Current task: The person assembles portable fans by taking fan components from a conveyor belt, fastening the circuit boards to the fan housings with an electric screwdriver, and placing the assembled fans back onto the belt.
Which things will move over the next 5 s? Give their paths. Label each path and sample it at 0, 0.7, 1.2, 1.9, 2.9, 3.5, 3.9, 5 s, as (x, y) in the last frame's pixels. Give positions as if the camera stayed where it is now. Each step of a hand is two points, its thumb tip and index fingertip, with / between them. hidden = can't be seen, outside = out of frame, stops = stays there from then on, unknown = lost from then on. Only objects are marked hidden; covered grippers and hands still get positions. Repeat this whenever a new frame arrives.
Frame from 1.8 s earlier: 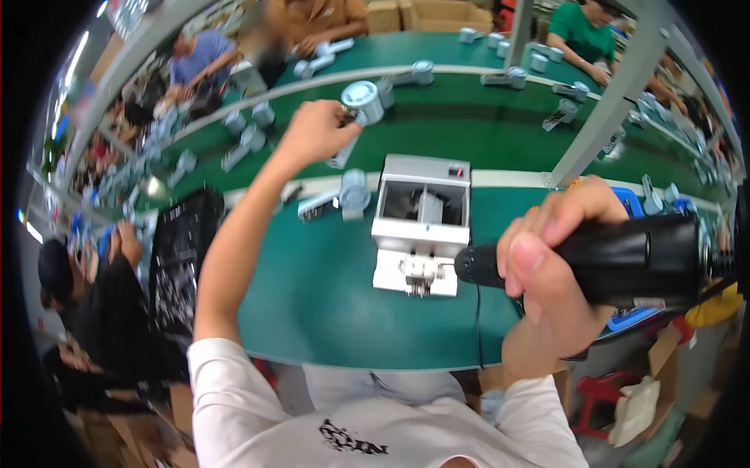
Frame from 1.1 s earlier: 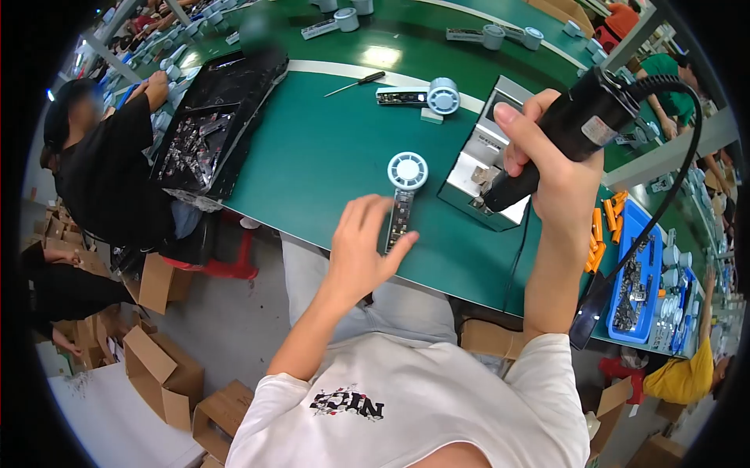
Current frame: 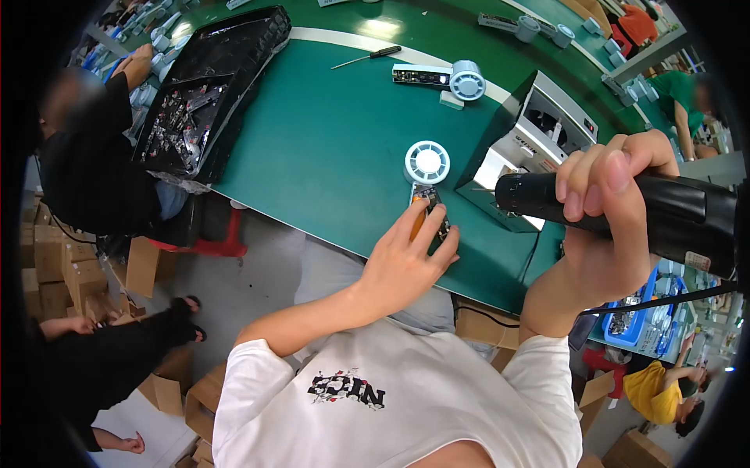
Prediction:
black electric screwdriver: (621, 208) (603, 191) (555, 166) (540, 145) (648, 180) (563, 228) (551, 221) (547, 236)
left hand: (441, 253)/(450, 231) (407, 252)/(423, 233) (425, 260)/(429, 218) (426, 259)/(427, 220) (449, 236)/(450, 203) stops
right hand: (606, 150)/(615, 154) (529, 144)/(558, 150) (479, 131)/(509, 131) (455, 116)/(486, 122) (623, 131)/(637, 135) (517, 196)/(550, 188) (498, 192)/(531, 188) (472, 218)/(502, 215)

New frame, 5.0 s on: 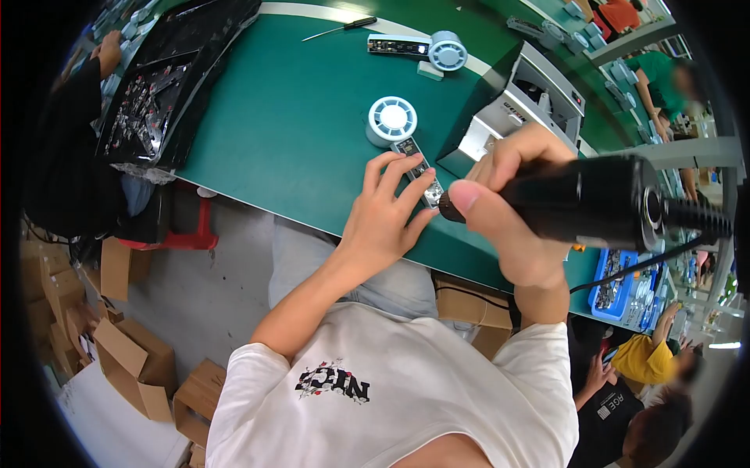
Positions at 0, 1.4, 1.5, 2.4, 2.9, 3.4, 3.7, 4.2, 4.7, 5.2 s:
black electric screwdriver: (557, 201) (575, 161) (572, 159) (645, 159) (641, 165) (584, 182) (571, 179) (567, 177) (653, 218) (703, 252)
light blue handheld fan: (405, 146) (406, 143) (406, 143) (432, 189) (439, 199) (438, 200) (438, 200) (436, 200) (442, 201) (410, 126)
left hand: (427, 210)/(430, 176) (427, 208)/(426, 164) (428, 209)/(425, 164) (444, 247)/(449, 145) (455, 271)/(464, 166) (452, 272)/(437, 154) (449, 270)/(438, 154) (449, 270)/(439, 153) (471, 249)/(421, 142) (415, 122)/(422, 69)
right hand: (470, 183)/(506, 178) (510, 128)/(540, 129) (502, 135)/(532, 132) (615, 103)/(622, 119) (615, 111)/(625, 121) (547, 125)/(566, 130) (522, 128)/(544, 128) (483, 143)/(524, 143) (611, 190)/(638, 177) (729, 270)/(728, 271)

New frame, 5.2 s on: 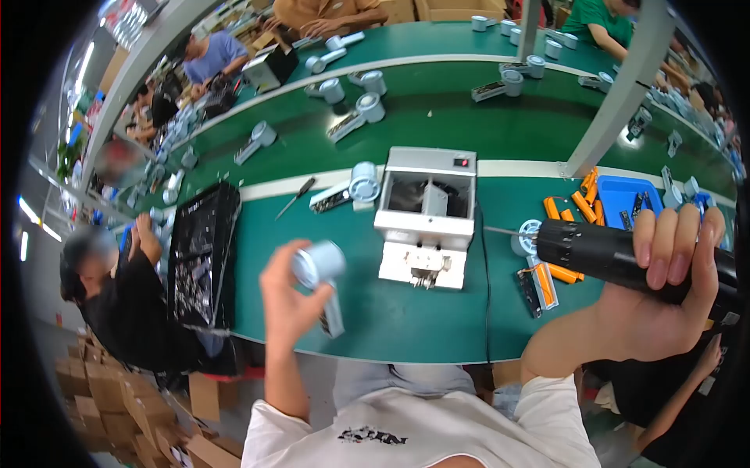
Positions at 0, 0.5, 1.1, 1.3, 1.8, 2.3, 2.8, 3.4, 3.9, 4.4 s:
black electric screwdriver: (633, 260) (678, 210) (673, 213) (635, 224) (473, 264) (396, 263) (354, 316) (364, 311) (357, 302) (350, 299)
light blue handheld fan: (325, 284) (438, 85) (449, 101) stops
light blue handheld fan: (357, 116) (363, 115) (369, 114) (344, 103) (374, 313) (378, 313) (364, 321) (363, 329) (379, 319) (378, 319)
left hand: (323, 283)/(312, 245) (435, 84)/(450, 66) (371, 119)/(388, 91) (344, 107)/(355, 74) (374, 303)/(353, 278) (383, 325)/(341, 279) (377, 328)/(333, 283) (379, 337)/(340, 289) (389, 331)/(352, 286) (389, 330)/(351, 285)
right hand: (706, 244)/(707, 243) (688, 183)/(693, 182) (647, 193)/(659, 174) (593, 237)/(603, 207) (389, 249)/(425, 240) (349, 250)/(373, 244) (319, 301)/(344, 287) (335, 289)/(356, 275) (327, 290)/(345, 274) (318, 293)/(339, 275)

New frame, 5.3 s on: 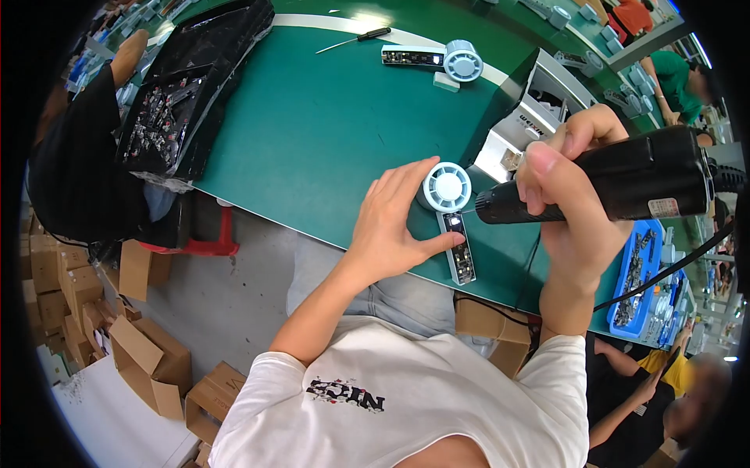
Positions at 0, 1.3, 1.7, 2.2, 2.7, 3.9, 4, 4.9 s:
black electric screwdriver: (598, 181) (653, 201) (607, 258) (593, 262) (590, 288) (602, 222) (601, 221) (597, 216)
light blue handheld fan: (451, 218) (437, 192) (433, 192) (434, 193) (434, 193) (413, 181) stops
left hand: (454, 237)/(438, 160) (439, 209)/(415, 143) (436, 204)/(404, 142) (436, 204)/(407, 144) (439, 208)/(407, 144) (412, 188)/(374, 136) (414, 188)/(375, 136) (414, 188)/(382, 137)
right hand: (534, 151)/(568, 146) (628, 147)/(642, 156) (580, 231)/(603, 214) (545, 237)/(582, 229) (503, 285)/(552, 281) (578, 176)/(596, 173) (567, 175)/(588, 172) (565, 169)/(586, 165)

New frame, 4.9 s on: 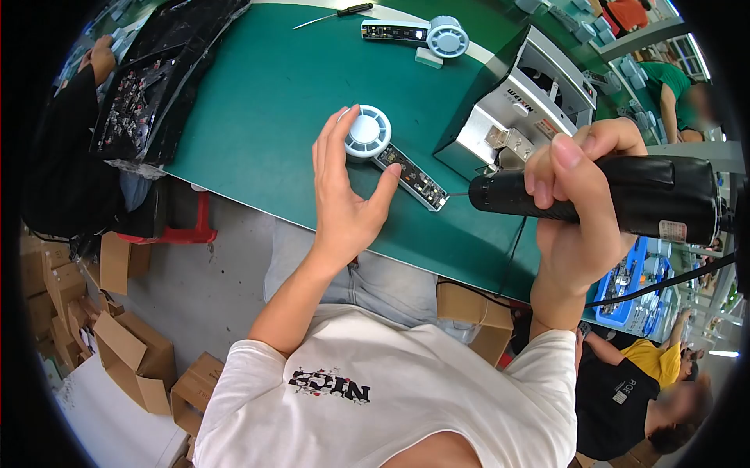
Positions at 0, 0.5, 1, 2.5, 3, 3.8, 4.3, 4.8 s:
black electric screwdriver: (598, 197) (593, 199) (590, 189) (622, 199) (592, 201) (583, 249) (579, 226) (721, 270)
light blue handheld fan: (390, 157) (389, 157) (390, 157) (439, 204) (437, 205) (437, 206) (436, 206) (419, 187)
left hand: (390, 166)/(356, 111) (387, 166)/(354, 113) (388, 166)/(357, 112) (444, 223)/(422, 145) (442, 223)/(424, 145) (440, 223)/(413, 141) (439, 222)/(410, 144) (423, 171)/(413, 108)
right hand: (563, 141)/(586, 140) (557, 147)/(579, 147) (560, 141)/(579, 137) (585, 135)/(605, 135) (524, 150)/(558, 145) (477, 291)/(535, 243) (472, 284)/(525, 244) unknown

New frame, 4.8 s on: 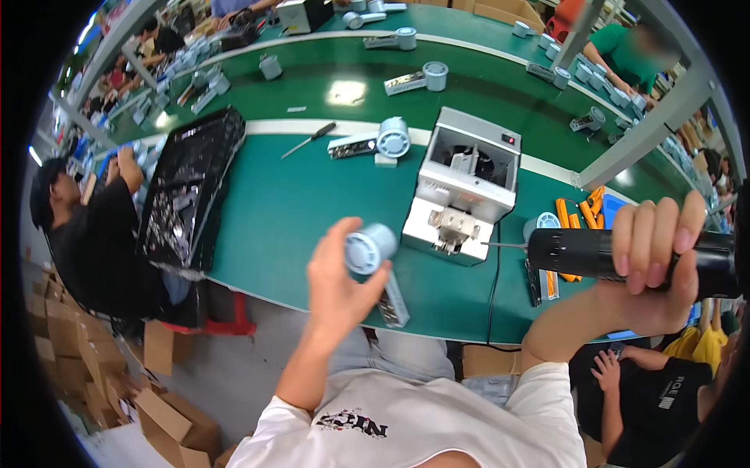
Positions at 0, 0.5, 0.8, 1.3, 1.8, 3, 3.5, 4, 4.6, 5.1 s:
black electric screwdriver: (633, 257) (679, 233) (680, 213) (673, 239) (538, 208) (367, 234) (375, 239) (506, 228) (497, 191) (488, 199)
light blue handheld fan: (379, 274) (418, 41) (423, 58) hidden hidden hidden hidden hidden hidden hidden
light blue handheld fan: (420, 80) (420, 80) (420, 80) (426, 60) (370, 273) (380, 268) (381, 268) (375, 268) (373, 249) (373, 249)
left hand: (378, 262)/(356, 222) (402, 48)/(418, 32) (414, 60)/(433, 40) (436, 64)/(449, 40) (377, 261)/(363, 226) (369, 283)/(343, 233) (371, 285)/(346, 236) (377, 287)/(346, 235) (389, 276)/(332, 221) (389, 283)/(322, 221)
right hand: (687, 267)/(687, 236) (715, 236)/(713, 234) (713, 219)/(708, 217) (693, 250)/(691, 231) (477, 173)/(503, 171) (324, 215)/(345, 201) (323, 239)/(344, 231) (478, 179)/(496, 168) (450, 173)/(466, 166) (442, 163)/(464, 160)

